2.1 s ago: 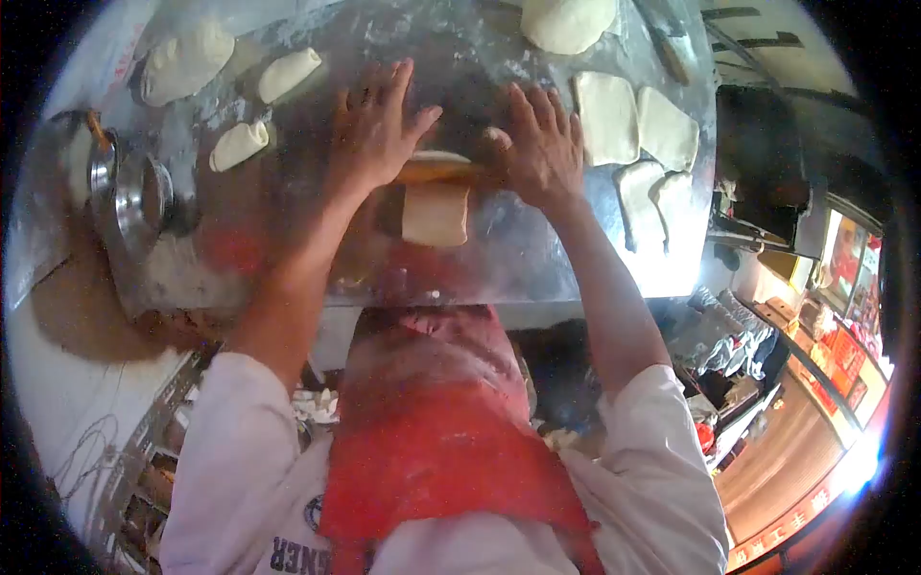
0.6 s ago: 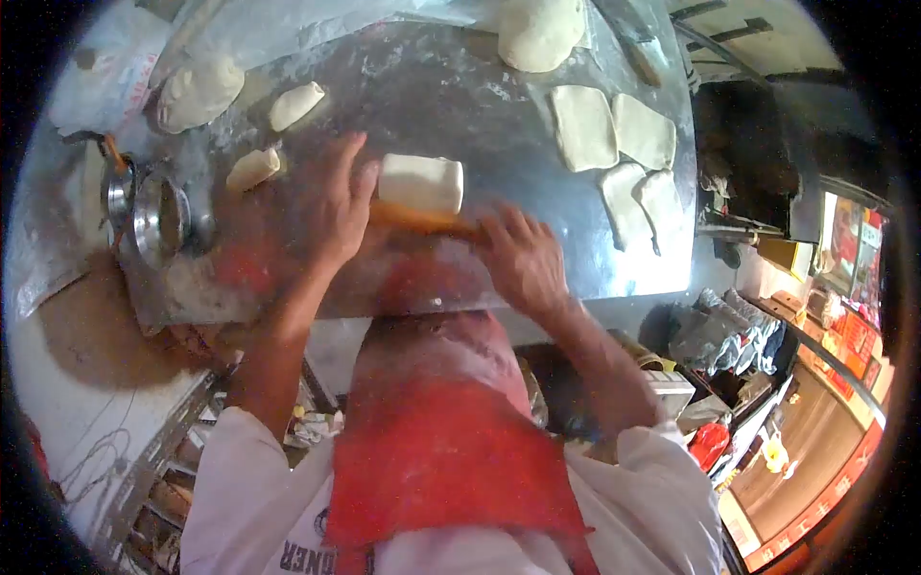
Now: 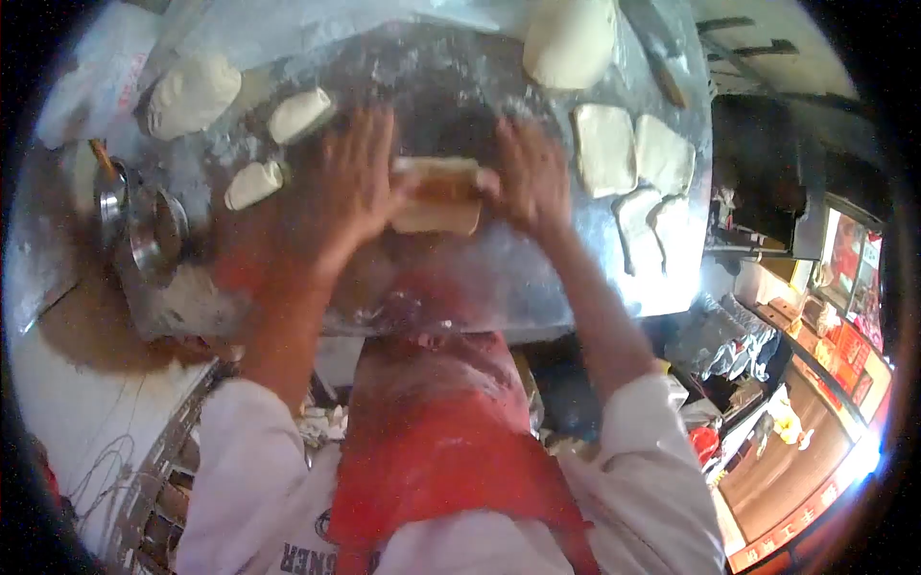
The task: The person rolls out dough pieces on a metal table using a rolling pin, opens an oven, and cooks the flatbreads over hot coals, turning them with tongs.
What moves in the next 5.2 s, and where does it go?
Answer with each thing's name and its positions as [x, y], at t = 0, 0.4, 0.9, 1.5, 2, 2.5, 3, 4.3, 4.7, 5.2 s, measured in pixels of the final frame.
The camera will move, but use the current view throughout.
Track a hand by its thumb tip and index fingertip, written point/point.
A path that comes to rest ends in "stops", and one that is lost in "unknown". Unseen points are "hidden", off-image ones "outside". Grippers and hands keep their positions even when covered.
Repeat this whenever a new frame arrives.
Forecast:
wooden rolling pin: [439, 188] [443, 174] [447, 199] [460, 309] [451, 313] [425, 270] [432, 276] [552, 331] [529, 287] [515, 213]
flat dough sheet: [436, 196] [437, 191] [442, 188] [435, 192] [405, 219] [409, 213] [411, 214] [443, 199] [510, 117] [510, 117]
folded dough piece: [299, 115] [299, 115] [299, 115] [299, 115] [299, 115] [299, 115] [299, 115] [299, 115] [293, 94] [340, 131]
left hand: [409, 164]/[382, 105] [420, 142]/[387, 85] [429, 201]/[406, 132] [405, 166]/[400, 155] [320, 265]/[312, 247] [387, 274]/[359, 217] [396, 311]/[364, 244] [450, 170]/[449, 167] [291, 95]/[276, 67] [352, 147]/[340, 104]
right hand: [477, 172]/[505, 119] [480, 150]/[507, 103] [475, 196]/[498, 144] [503, 314]/[500, 284] [507, 337]/[505, 312] [446, 311]/[477, 255] [447, 323]/[477, 272] [542, 372]/[555, 358] [543, 335]/[562, 315] [547, 257]/[566, 231]

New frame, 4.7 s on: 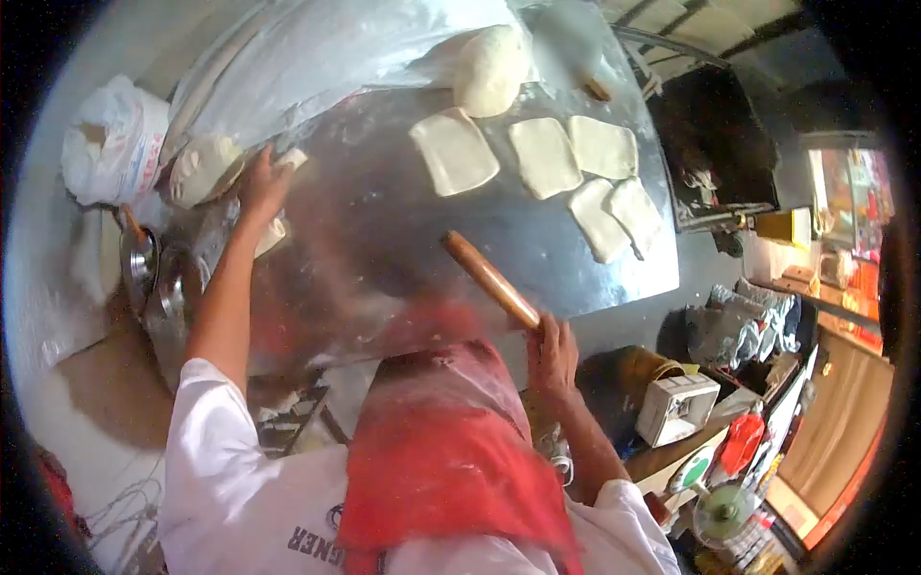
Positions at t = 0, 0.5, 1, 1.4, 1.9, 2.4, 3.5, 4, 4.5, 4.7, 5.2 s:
wooden rolling pin: [498, 287] [474, 228] [469, 224] [469, 236] [368, 251] [362, 216] [351, 150] [351, 150] [351, 150] [348, 145] [465, 219]
folded dough piece: [285, 164] [323, 187] [367, 258] [362, 262] [356, 267] [357, 260] [358, 249] [364, 254] [358, 267] [357, 265] [366, 263]
left hand: [284, 165]/[270, 144] [335, 199]/[321, 166] [370, 277]/[365, 242] [382, 233]/[361, 206] [341, 232]/[326, 197] [338, 175]/[322, 148] [354, 276]/[351, 268] [365, 226]/[363, 208] [361, 285]/[362, 270] [358, 282]/[356, 263] [413, 253]/[399, 210]
right hand: [528, 335]/[540, 311] [515, 262]/[524, 234] [513, 260]/[522, 232] [521, 276]/[522, 251] [412, 266]/[422, 225] [401, 228]/[397, 188] [375, 282]/[388, 252] [369, 264]/[396, 244] [391, 225]/[389, 196] [388, 178]/[378, 150] [509, 257]/[515, 230]

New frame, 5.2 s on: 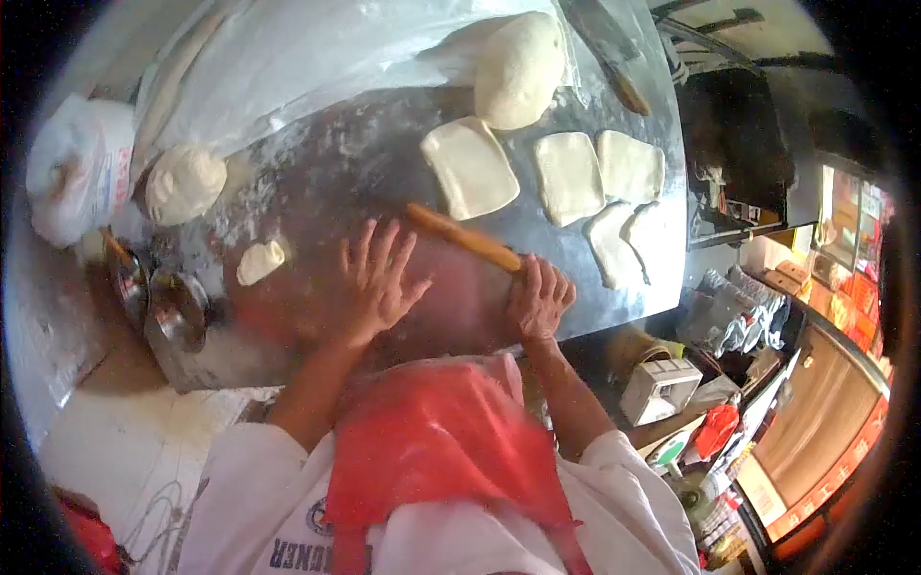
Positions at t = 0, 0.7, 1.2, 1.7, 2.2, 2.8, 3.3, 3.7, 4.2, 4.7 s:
wooden rolling pin: [479, 244] [476, 242] [384, 273] [377, 278] [387, 292] [426, 350] [432, 351] [428, 354] [393, 335] [361, 270]
folded dough piece: [379, 296] [391, 291] [375, 290] [374, 285] [377, 281] [379, 278] [376, 283] [339, 277] [368, 299] [364, 283]
left hand: [426, 284]/[410, 237] [417, 271]/[385, 226] [350, 262]/[336, 225] [357, 258]/[325, 215] [375, 284]/[339, 240] [362, 264]/[355, 257] [382, 285]/[341, 253] [350, 304]/[331, 286] [323, 300]/[302, 271] [328, 240]/[289, 203]
right hand: [521, 280]/[531, 257] [522, 279]/[528, 251] [416, 275]/[419, 226] [409, 270]/[427, 213] [416, 292]/[431, 236] [475, 341]/[465, 320] [470, 360]/[468, 324] [472, 355]/[464, 329] [437, 335]/[428, 304] [384, 251]/[379, 199]

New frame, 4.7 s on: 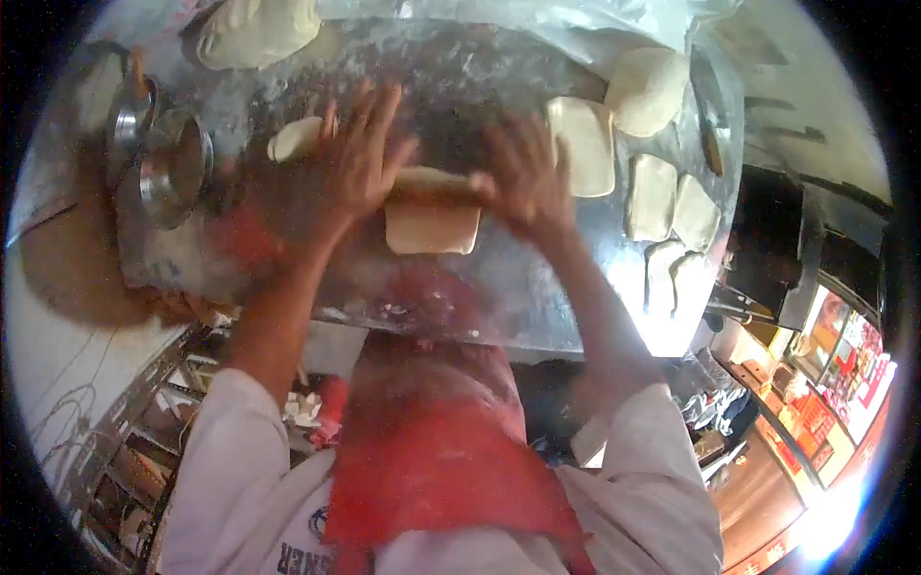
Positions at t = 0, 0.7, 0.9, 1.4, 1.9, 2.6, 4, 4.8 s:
wooden rolling pin: [439, 194] [442, 243] [454, 170] [464, 285] [465, 320] [436, 269] [527, 310] [554, 296]
folded dough piece: [432, 211] [436, 208] [435, 207] [434, 208] [433, 223] [432, 222] [416, 210] [508, 86]
small folded dough piece: [296, 139] [296, 139] [296, 139] [296, 139] [296, 139] [296, 139] [296, 139] [318, 135]
left hand: [410, 148]/[395, 83] [426, 246]/[410, 177] [439, 136]/[429, 75] [415, 168]/[413, 125] [389, 248]/[381, 231] [414, 269]/[387, 202] [413, 157]/[409, 138] [332, 105]/[324, 80]
right hand: [472, 185]/[492, 131] [484, 253]/[504, 205] [487, 147]/[518, 100] [504, 303]/[507, 279] [509, 335]/[513, 312] [468, 302]/[493, 256] [550, 356]/[566, 332] [561, 357]/[581, 338]

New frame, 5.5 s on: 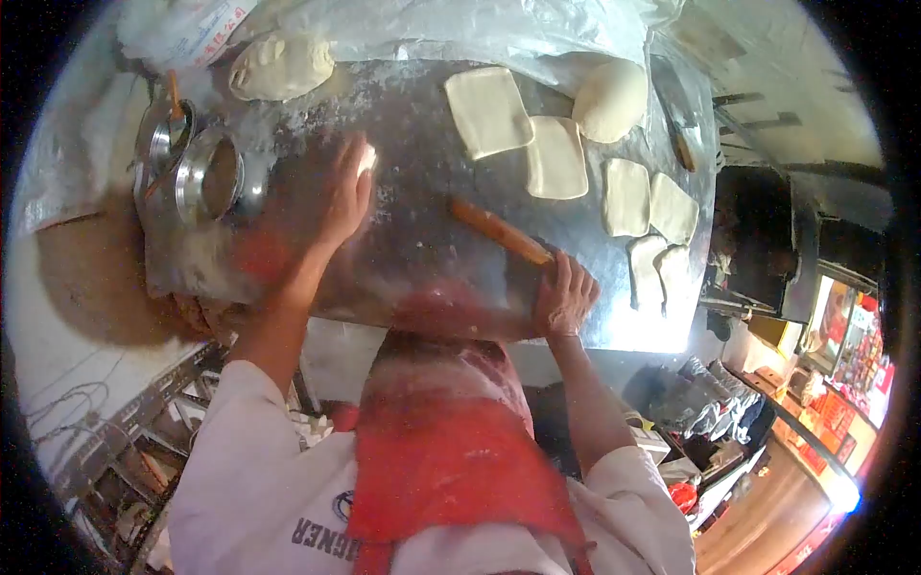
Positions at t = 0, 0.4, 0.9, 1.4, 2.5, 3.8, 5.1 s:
wooden rolling pin: [515, 240] [512, 236] [455, 248] [416, 224] [406, 153] [406, 114] [525, 221]
small folded dough piece: [361, 162] [411, 244] [401, 255] [401, 249] [406, 243] [403, 240] hidden
left hand: [365, 168]/[362, 133] [424, 257]/[411, 222] [390, 203]/[364, 177] [389, 200]/[379, 157] [401, 298]/[394, 280] [390, 264]/[404, 250] [458, 244]/[458, 189]
right hand: [548, 275]/[559, 253] [548, 272]/[561, 244] [511, 278]/[508, 252] [437, 247]/[456, 193] [439, 237]/[442, 197] [439, 212]/[444, 175] [556, 270]/[577, 244]

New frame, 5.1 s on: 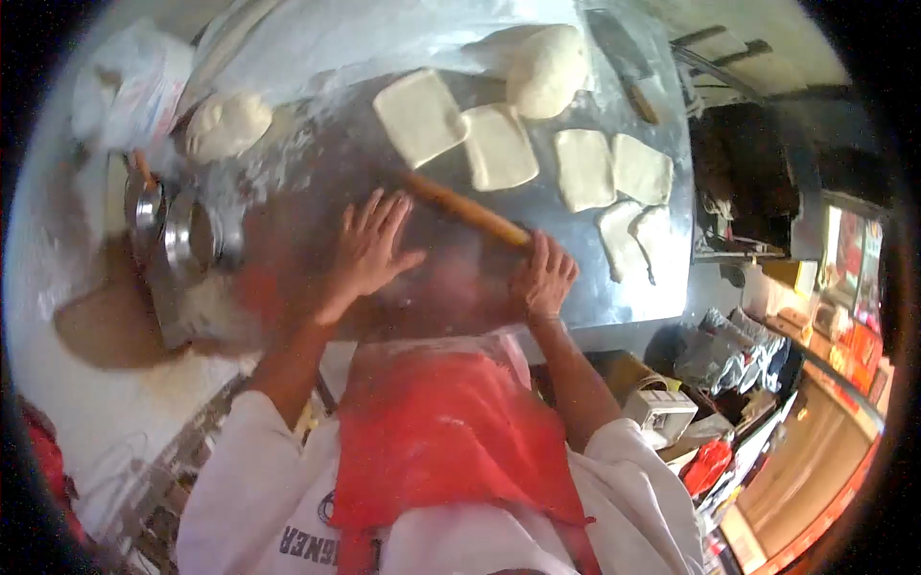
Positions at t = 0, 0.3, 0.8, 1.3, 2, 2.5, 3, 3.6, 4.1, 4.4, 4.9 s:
wooden rolling pin: [479, 217] [471, 209] [369, 236] [374, 248] [394, 278] [429, 306] [388, 271] [390, 221] [410, 276] [427, 319] [417, 322]
small folded dough piece: hidden hidden [364, 255] [366, 257] [374, 251] [386, 253] [384, 249] [387, 244] [387, 239] [389, 247] [382, 249]
left hand: [417, 254]/[406, 202] [414, 242]/[390, 193] [346, 198]/[320, 157] [370, 211]/[354, 165] [356, 247]/[352, 233] [385, 276]/[379, 251] [360, 256]/[335, 220] [364, 188]/[339, 147] [378, 249]/[351, 212] [368, 235]/[363, 231] [316, 280]/[312, 265]
right hand: [523, 258]/[538, 229] [515, 253]/[523, 223] [394, 234]/[406, 190] [397, 234]/[423, 182] [429, 295]/[419, 272] [471, 334]/[474, 298] [415, 278]/[429, 228] [419, 197]/[429, 147] [450, 290]/[445, 257] [475, 325]/[475, 290] [475, 334]/[471, 310]

